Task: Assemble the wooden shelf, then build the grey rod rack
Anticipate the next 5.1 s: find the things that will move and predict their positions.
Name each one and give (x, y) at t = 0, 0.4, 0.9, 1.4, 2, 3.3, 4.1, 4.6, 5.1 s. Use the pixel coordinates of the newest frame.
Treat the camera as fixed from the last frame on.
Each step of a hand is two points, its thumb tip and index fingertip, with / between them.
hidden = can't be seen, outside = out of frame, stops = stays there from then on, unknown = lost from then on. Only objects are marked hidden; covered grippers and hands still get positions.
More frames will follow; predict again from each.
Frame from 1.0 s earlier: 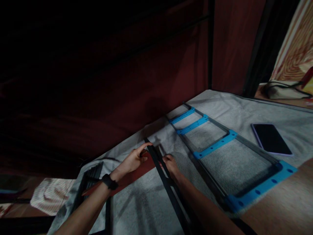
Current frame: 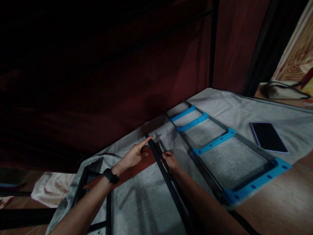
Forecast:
wooden shelf with black metal frame: (134, 170) (135, 170) (135, 171) (135, 170) (135, 172) (135, 173) (128, 176) stops
left hand: (148, 155)/(153, 138) (148, 155)/(153, 139) (148, 155)/(154, 139) (149, 155)/(153, 138) (148, 156)/(153, 140) (149, 157)/(155, 142) (148, 156)/(148, 145) (147, 158)/(147, 143) (144, 160)/(143, 150)

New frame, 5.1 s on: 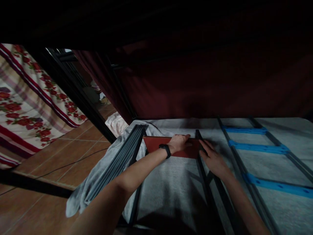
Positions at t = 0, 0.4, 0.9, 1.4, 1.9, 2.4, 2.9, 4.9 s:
wooden shelf with black metal frame: (171, 149) (169, 150) (168, 149) (165, 148) (164, 148) (170, 149) (171, 148) (160, 149)
left hand: (192, 145)/(192, 137) (187, 147)/(188, 140) (154, 138)/(157, 130) (136, 141)/(139, 137) (138, 142)/(142, 138) (136, 172)/(132, 170) (134, 165)/(131, 168) (136, 139)/(139, 140)
right hand: (201, 150)/(198, 139) (200, 152)/(196, 143) (181, 143)/(177, 140) (179, 142)/(179, 141) (179, 143)/(180, 142) (179, 144)/(182, 143) (179, 144)/(182, 143) (145, 142)/(145, 142)

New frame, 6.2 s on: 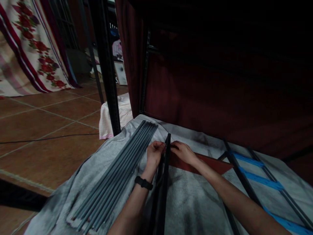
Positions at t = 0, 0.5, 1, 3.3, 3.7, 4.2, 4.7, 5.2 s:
right hand: (171, 148)/(169, 148) (171, 149)/(169, 148) (171, 148)/(169, 148) outside/(305, 198) (288, 190)/(274, 187) (264, 172)/(257, 172) (245, 168)/(239, 165) (244, 168)/(238, 166)

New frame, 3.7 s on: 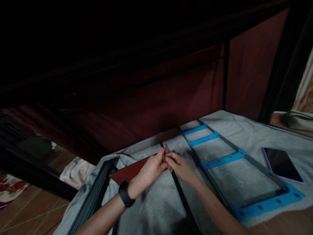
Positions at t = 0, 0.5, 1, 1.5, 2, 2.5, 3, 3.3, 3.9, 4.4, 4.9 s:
wooden shelf with black metal frame: (138, 172) (138, 172) (146, 172) stops
left hand: (169, 165)/(169, 159) (159, 152)/(160, 146) (164, 154)/(167, 148) (165, 154)/(165, 147) (165, 155)/(165, 146) (165, 156)/(166, 148) stops
right hand: (167, 158)/(164, 161) (177, 146)/(177, 147) (174, 149)/(169, 150) (172, 150)/(168, 152) (168, 150)/(165, 150) (168, 150)/(165, 152) (169, 150)/(167, 152) (167, 151)/(166, 153) (168, 151)/(167, 151) (168, 150)/(167, 152) (167, 150)/(166, 154)

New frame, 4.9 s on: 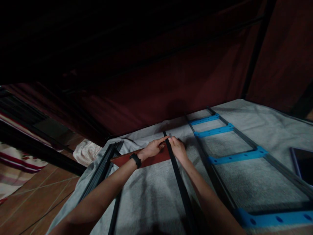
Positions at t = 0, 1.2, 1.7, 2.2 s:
wooden shelf with black metal frame: (145, 159) (139, 159) (139, 160) (136, 162)
left hand: (165, 146)/(169, 139) (113, 153)/(113, 146) (112, 162)/(115, 159) (112, 162)/(113, 161)

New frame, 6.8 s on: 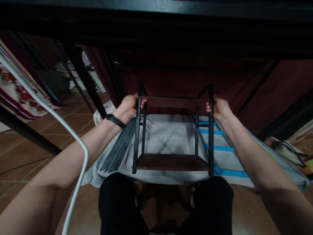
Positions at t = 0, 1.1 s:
wooden shelf with black metal frame: (174, 114) (175, 127)
left hand: (139, 95)/(141, 96) (134, 130)/(137, 131)

